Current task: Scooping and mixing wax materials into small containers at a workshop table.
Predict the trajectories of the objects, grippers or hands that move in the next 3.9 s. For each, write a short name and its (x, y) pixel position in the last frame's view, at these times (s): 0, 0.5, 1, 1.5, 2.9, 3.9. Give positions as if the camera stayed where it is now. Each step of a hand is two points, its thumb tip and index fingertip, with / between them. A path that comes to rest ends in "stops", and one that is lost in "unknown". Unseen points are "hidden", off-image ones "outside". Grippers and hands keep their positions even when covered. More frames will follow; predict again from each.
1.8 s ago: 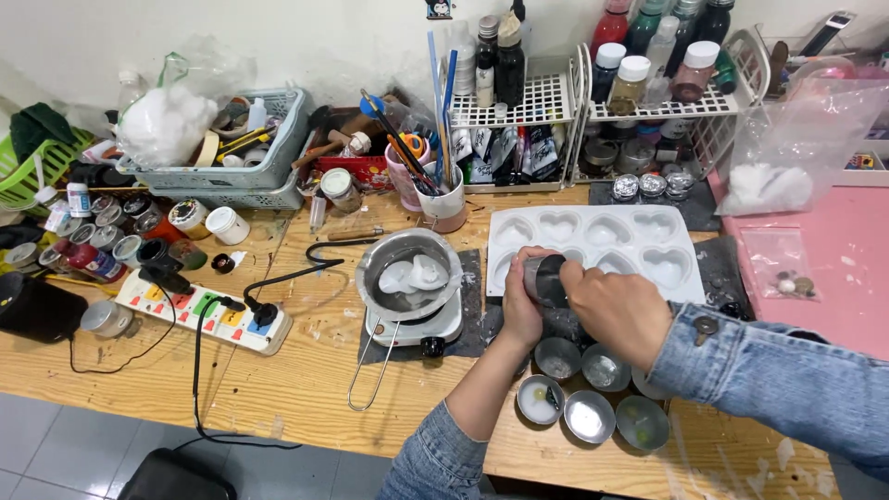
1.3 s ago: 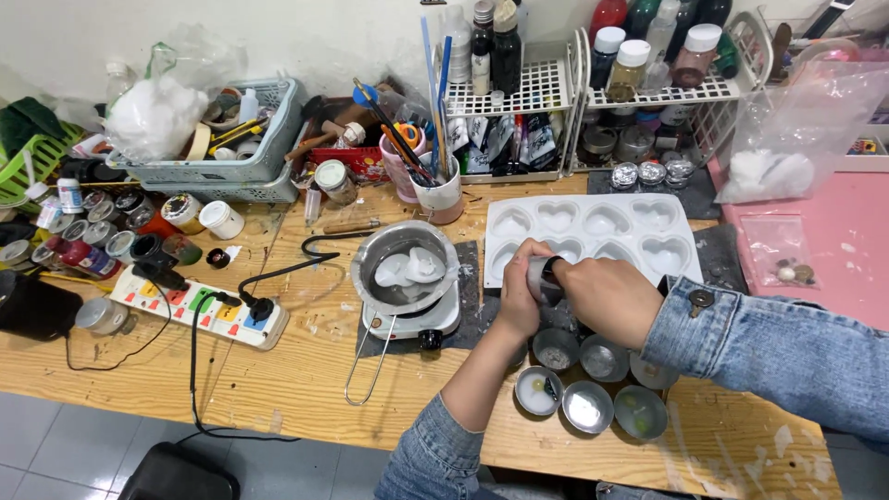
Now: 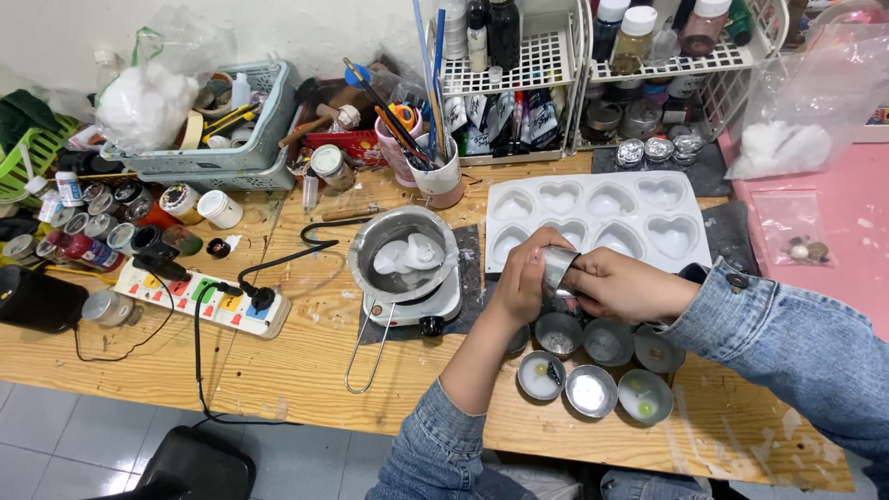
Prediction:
small metal cup: (558, 268) (545, 276) (521, 243) hidden (540, 261) (556, 270)
metal spoon: (568, 282) (571, 297) (518, 251) (418, 230) (475, 208) hidden
left hand: (537, 251)/(564, 253) (515, 273)/(554, 247) (495, 250)/(522, 235) (524, 245)/(531, 223) (502, 241)/(548, 226) (534, 238)/(560, 251)
right hand: (562, 276)/(580, 306) (556, 279)/(569, 315) (508, 242)/(529, 280) (418, 241)/(444, 222) (496, 218)/(500, 195) (588, 287)/(590, 279)

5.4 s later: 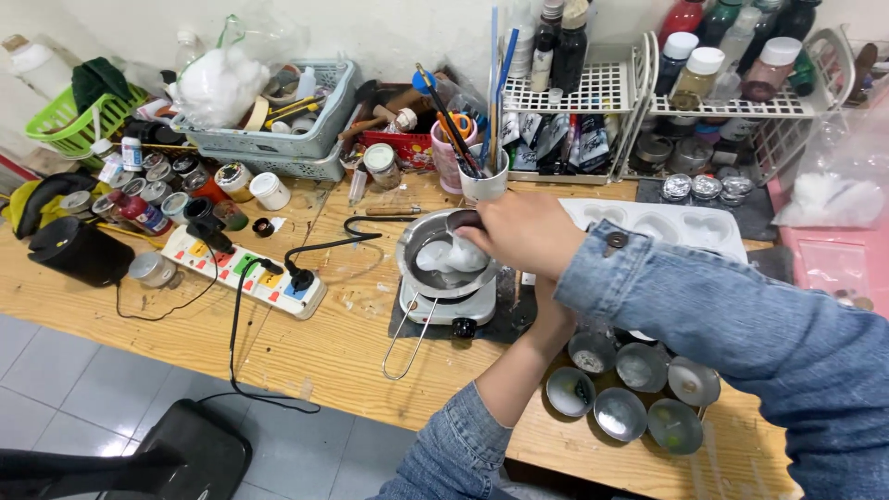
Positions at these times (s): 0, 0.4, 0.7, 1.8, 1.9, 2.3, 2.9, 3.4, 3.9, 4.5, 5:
small metal cup: hidden hidden hidden (595, 269) (590, 272) (594, 282) (601, 291) (601, 306) (610, 287) hidden hidden
metal spoon: (468, 222) (464, 222) (482, 225) (606, 265) (602, 268) (602, 279) hidden hidden hidden (471, 222) (466, 221)
left hand: (566, 255)/(575, 243) (575, 261)/(583, 248) (552, 249)/(577, 244) (563, 253)/(599, 244) (558, 257)/(595, 250) (568, 255)/(606, 263) (593, 255)/(622, 283) (599, 275)/(616, 303) (591, 254)/(617, 273) (574, 262)/(587, 248) (592, 270)/(602, 255)
right hand: (461, 236)/(489, 222) (454, 240)/(500, 223) (477, 240)/(508, 217) (642, 283)/(646, 278) (633, 288)/(640, 287) (636, 297)/(637, 292) (645, 308)/(646, 303) (635, 320)/(638, 315) (605, 296)/(626, 330) (465, 234)/(491, 225) (460, 247)/(512, 227)

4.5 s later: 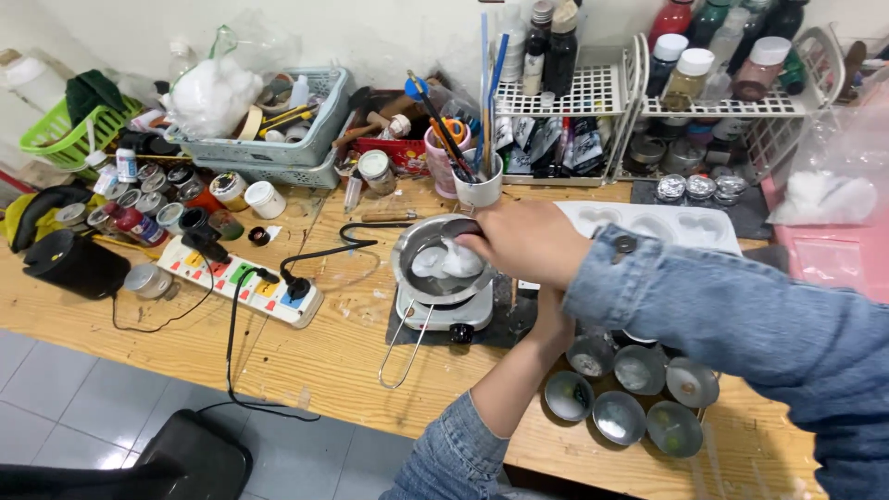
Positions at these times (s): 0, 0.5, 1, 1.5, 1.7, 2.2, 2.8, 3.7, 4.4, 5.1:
small metal cup: hidden hidden hidden (586, 283) (585, 290) (598, 299) (597, 299) (565, 271) (580, 271) (596, 271)
metal spoon: (465, 229) (460, 228) (466, 232) (525, 220) (591, 245) (607, 294) (600, 289) (591, 282) (471, 225) (622, 233)
left hand: (569, 267)/(583, 252) (588, 275)/(598, 259) (581, 271)/(591, 257) (553, 256)/(597, 262) (552, 259)/(597, 263) (569, 279)/(603, 269) (571, 278)/(607, 281) (525, 263)/(552, 248) (575, 269)/(578, 245) (555, 247)/(601, 256)
right hand: (459, 241)/(485, 232) (454, 254)/(507, 233) (454, 252)/(511, 223) (540, 227)/(554, 215) (618, 265)/(627, 232) (658, 317)/(649, 297) (630, 321)/(633, 320) (588, 279)/(608, 317) (453, 253)/(515, 224) (653, 243)/(648, 225)

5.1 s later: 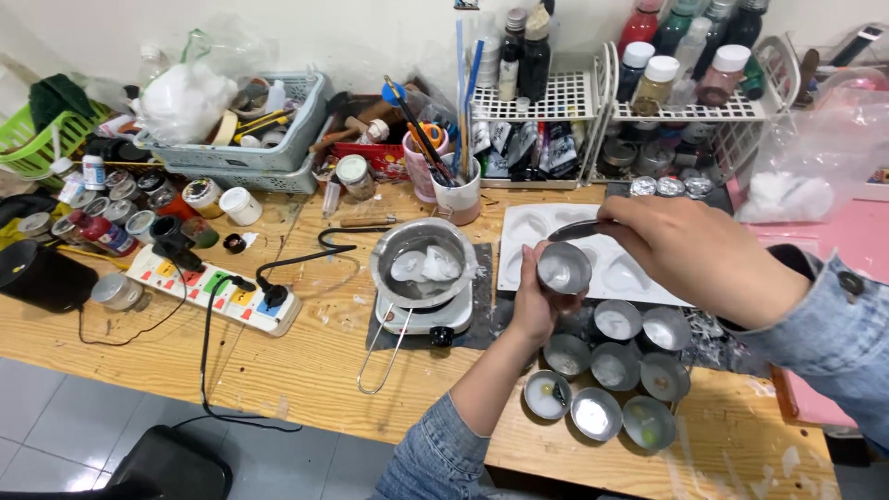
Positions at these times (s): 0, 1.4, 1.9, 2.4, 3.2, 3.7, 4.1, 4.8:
small metal cup: (563, 268) (565, 281) (561, 277) (562, 282) (565, 305) (570, 289) (554, 270) (556, 270)
metal spoon: (581, 229) (578, 273) (574, 278) (574, 280) (576, 283) (578, 285) (558, 279) (425, 233)
left hand: (522, 246)/(567, 253) (531, 264)/(562, 257) (530, 267)/(562, 252) (535, 262)/(568, 262) (559, 276)/(570, 292) (550, 262)/(568, 276) (520, 248)/(554, 253) (546, 267)/(556, 252)
right hand: (609, 238)/(605, 221) (614, 293)/(616, 285) (611, 298)/(619, 291) (605, 299)/(617, 288) (607, 308)/(612, 309) (600, 311)/(597, 305) (558, 277)/(582, 311) (419, 264)/(463, 226)

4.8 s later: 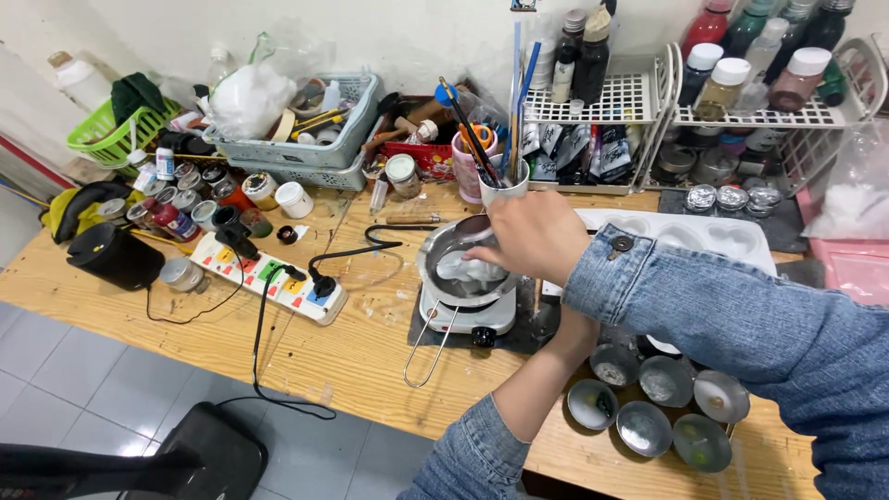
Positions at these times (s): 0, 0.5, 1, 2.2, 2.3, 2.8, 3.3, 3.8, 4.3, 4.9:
metal spoon: (476, 232) (626, 257) (623, 273) (640, 267) (641, 266) (622, 273) (630, 276) stops
left hand: (596, 274)/(607, 259) (574, 256)/(612, 253) (578, 268)/(613, 271) (631, 276)/(618, 257) (624, 273)/(628, 254) (585, 257)/(609, 267) (593, 257)/(614, 275) (590, 256)/(626, 289) (590, 256)/(621, 278) (591, 259)/(617, 272)
right hand: (469, 262)/(515, 227) (645, 267)/(650, 255) (656, 293)/(655, 281) (653, 287)/(662, 283) (649, 283)/(664, 284) (644, 283)/(650, 277) (648, 282)/(664, 282) (648, 293)/(665, 293) (673, 286)/(674, 283) (670, 291)/(671, 279)

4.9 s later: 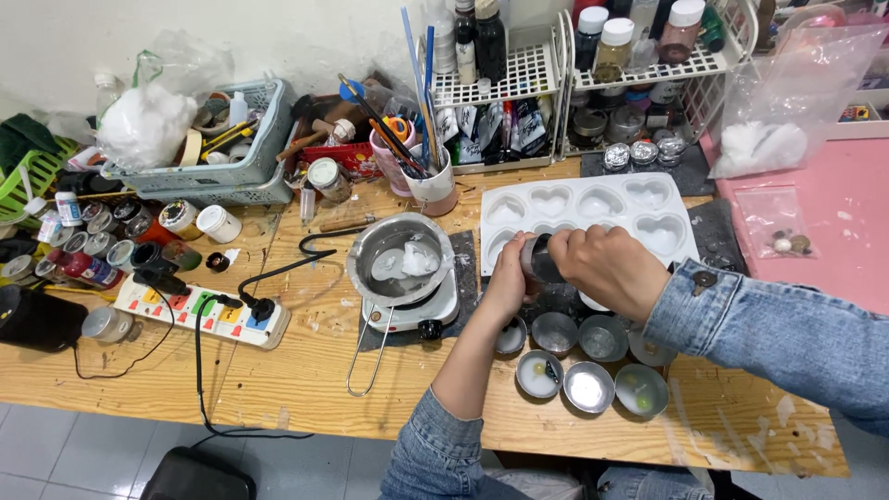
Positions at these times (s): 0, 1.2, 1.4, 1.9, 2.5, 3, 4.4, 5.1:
small metal cup: (540, 258) (533, 252) (531, 257) (543, 265) (528, 257) hidden (547, 263) (560, 277)
metal spoon: (545, 251) (539, 248) (536, 252) (550, 261) (537, 258) (403, 223) (548, 258) (571, 274)
left hand: (515, 235)/(542, 242) (503, 230)/(541, 243) (507, 232)/(543, 248) (521, 233)/(552, 257) (492, 244)/(530, 241) (510, 246)/(526, 230) (515, 240)/(554, 247) (539, 244)/(557, 282)
right hand: (585, 253)/(583, 242) (591, 252)/(584, 233) (582, 254)/(582, 242) (570, 277)/(574, 273) (532, 259)/(551, 288) (399, 237)/(433, 224) (604, 267)/(584, 246) (606, 291)/(595, 279)

